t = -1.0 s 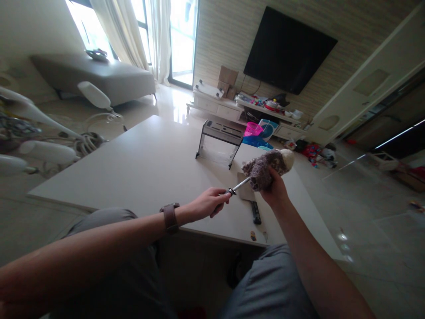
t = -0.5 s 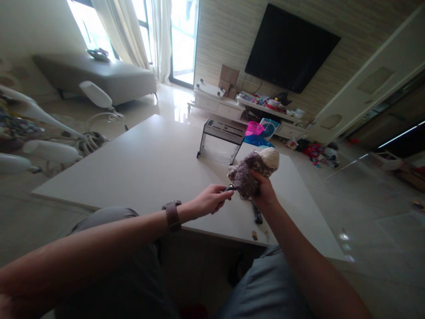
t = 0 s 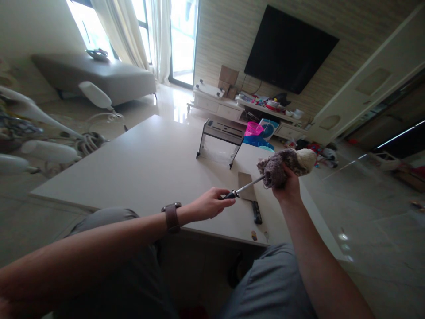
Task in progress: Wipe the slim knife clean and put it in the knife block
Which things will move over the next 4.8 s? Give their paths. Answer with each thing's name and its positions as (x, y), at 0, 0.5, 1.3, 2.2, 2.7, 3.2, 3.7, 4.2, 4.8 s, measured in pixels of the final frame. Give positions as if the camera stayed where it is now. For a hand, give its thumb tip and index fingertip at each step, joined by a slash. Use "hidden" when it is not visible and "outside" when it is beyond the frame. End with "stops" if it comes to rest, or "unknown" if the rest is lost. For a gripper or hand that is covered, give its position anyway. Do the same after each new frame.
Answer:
slim steel knife with black handle: (240, 190) (238, 188) (224, 195) (237, 191) (222, 195) (223, 197) (238, 191) (236, 192) (221, 199)
fluffy purple-grey and cream cloth: (283, 167) (278, 167) (246, 174) (281, 167) (243, 177) (242, 177) (273, 168) (274, 168) (238, 180)
left hand: (238, 201)/(232, 204) (237, 199)/(231, 203) (233, 187)/(227, 201) (233, 193)/(228, 208) (226, 189)/(222, 200) (228, 190)/(223, 203) (236, 195)/(228, 207) (234, 197)/(226, 208) (227, 193)/(218, 204)
right hand: (280, 162)/(276, 158) (278, 162)/(273, 158) (242, 176)/(243, 169) (279, 162)/(275, 158) (241, 176)/(240, 172) (237, 180)/(240, 172) (268, 166)/(266, 161) (272, 165)/(268, 161) (234, 182)/(237, 177)

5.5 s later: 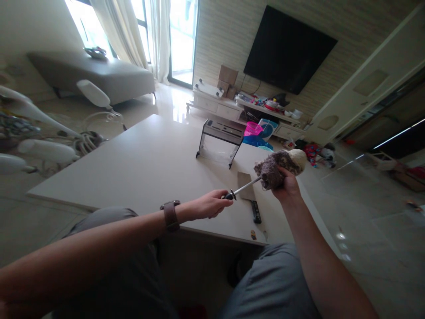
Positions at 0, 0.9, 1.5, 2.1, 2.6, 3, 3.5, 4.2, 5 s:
slim steel knife with black handle: (238, 191) (224, 200) (229, 189) (237, 190) (237, 192) (233, 187) (221, 200) (239, 190) (235, 191)
fluffy purple-grey and cream cloth: (278, 167) (242, 176) (250, 173) (278, 167) (283, 167) (268, 168) (241, 179) (272, 166) (271, 168)
left hand: (236, 203)/(229, 203) (233, 193)/(226, 198) (234, 194)/(225, 201) (235, 199)/(225, 205) (234, 198)/(226, 207) (232, 192)/(224, 203) (227, 193)/(220, 203) (237, 198)/(228, 207) (234, 197)/(225, 207)
right hand: (274, 166)/(271, 160) (239, 179)/(239, 174) (245, 175)/(248, 169) (273, 165)/(270, 159) (278, 164)/(274, 159) (266, 166)/(263, 162) (235, 183)/(240, 176) (268, 164)/(266, 160) (269, 166)/(266, 162)

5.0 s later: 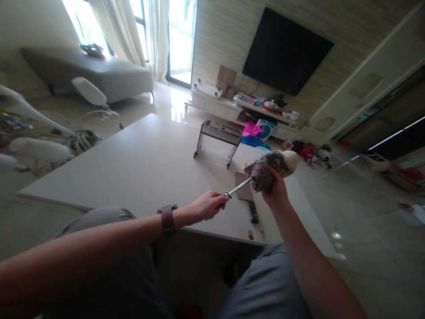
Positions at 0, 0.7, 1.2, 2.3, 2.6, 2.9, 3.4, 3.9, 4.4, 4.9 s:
slim steel knife with black handle: (233, 191) (218, 195) (233, 188) (231, 193) (228, 189) (214, 200) (218, 196) (235, 189) (231, 188) (217, 194)
fluffy purple-grey and cream cloth: (268, 168) (235, 180) (264, 168) (268, 168) (251, 172) (233, 182) (241, 177) (278, 167) (264, 168) (236, 180)
left hand: (231, 197)/(223, 207) (226, 197)/(219, 204) (233, 199)/(225, 203) (232, 199)/(223, 209) (227, 191)/(223, 204) (221, 195)/(215, 200) (225, 187)/(219, 201) (233, 196)/(223, 206) (233, 200)/(222, 207) (229, 204)/(224, 205)
right hand: (267, 166)/(264, 163) (232, 182)/(235, 178) (260, 168)/(260, 164) (266, 166)/(263, 163) (249, 172)/(248, 168) (229, 186)/(231, 179) (236, 179)/(239, 173) (273, 165)/(270, 159) (263, 166)/(260, 163) (232, 182)/(235, 176)

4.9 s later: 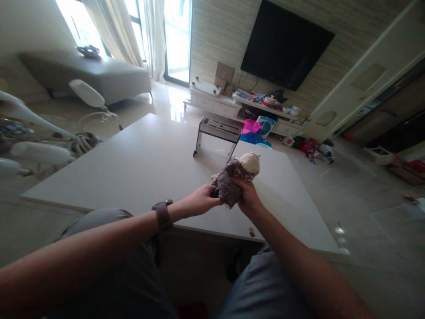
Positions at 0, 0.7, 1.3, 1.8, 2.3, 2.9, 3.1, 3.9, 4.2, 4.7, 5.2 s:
slim steel knife with black handle: (216, 192) (231, 185) (232, 187) (217, 196) (218, 195) (232, 187) (232, 189) (223, 165) (223, 164) (222, 164) (225, 167)
fluffy purple-grey and cream cloth: (234, 178) (266, 165) (275, 164) (238, 174) (238, 175) (272, 164) (279, 164) (234, 178) (224, 187) (213, 190) (213, 190)
left hand: (228, 202)/(223, 203) (231, 195)/(226, 197) (230, 198)/(224, 200) (228, 188)/(221, 195) (228, 192)/(221, 197) (231, 198)/(225, 203) (230, 199)/(224, 204) (221, 184)/(214, 186) (221, 182)/(212, 186) (220, 183)/(212, 186) (228, 184)/(222, 187)
right hand: (231, 180)/(233, 174) (262, 163)/(261, 159) (273, 161)/(269, 156) (236, 175)/(236, 169) (233, 178)/(237, 171) (267, 161)/(266, 157) (274, 162)/(272, 158) (238, 173)/(231, 176) (230, 181)/(229, 181) (235, 178)/(240, 174) (218, 184)/(212, 187)

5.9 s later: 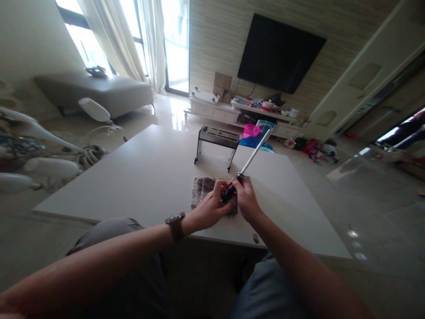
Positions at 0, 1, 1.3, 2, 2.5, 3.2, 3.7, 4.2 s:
slim steel knife with black handle: (246, 166) (243, 138) (242, 136) (228, 126) (220, 121) (217, 133) stops
left hand: (232, 204)/(230, 189) (220, 197)/(222, 192) (218, 194)/(221, 189) (219, 195)/(223, 190) (223, 201)/(226, 196) (223, 205)/(226, 200) (224, 208)/(227, 203) (224, 211)/(227, 206)
right hand: (231, 176)/(230, 183) (256, 144)/(256, 143) (256, 141)/(256, 138) unknown

